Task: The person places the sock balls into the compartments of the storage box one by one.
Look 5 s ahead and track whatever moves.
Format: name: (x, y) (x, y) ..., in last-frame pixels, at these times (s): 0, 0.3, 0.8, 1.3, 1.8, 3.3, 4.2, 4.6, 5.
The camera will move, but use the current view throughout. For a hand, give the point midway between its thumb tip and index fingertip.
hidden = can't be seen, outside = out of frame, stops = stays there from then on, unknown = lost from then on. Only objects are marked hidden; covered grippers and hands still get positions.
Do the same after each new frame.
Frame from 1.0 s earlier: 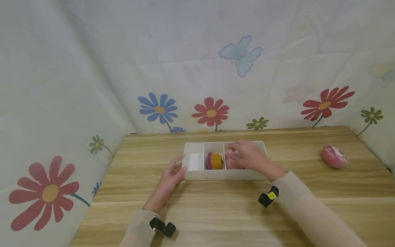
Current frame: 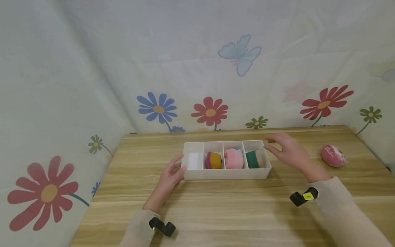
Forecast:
dark pink and white patterned sock ball: (333, 156) (333, 156) (333, 156) (333, 156) (333, 156) (331, 153) (328, 153) stops
right hand: (259, 143) (268, 143) (288, 144) (311, 143) (321, 145) (319, 152) (315, 153) stops

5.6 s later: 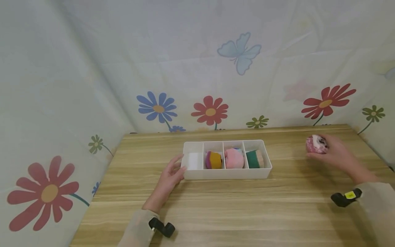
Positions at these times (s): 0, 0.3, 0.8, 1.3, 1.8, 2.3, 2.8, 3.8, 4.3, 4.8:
dark pink and white patterned sock ball: (317, 145) (311, 140) (297, 135) (281, 134) (271, 134) (259, 135) (248, 136) (223, 139) (210, 144) (200, 147)
right hand: (304, 144) (299, 140) (285, 136) (270, 134) (261, 134) (249, 135) (238, 135) (214, 140) (201, 144) (192, 147)

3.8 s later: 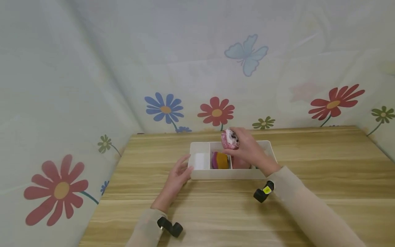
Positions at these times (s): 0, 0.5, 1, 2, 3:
dark pink and white patterned sock ball: (230, 139) (217, 144) (207, 147) (199, 152) (200, 160)
right hand: (221, 140) (207, 144) (199, 147) (191, 152) (195, 153)

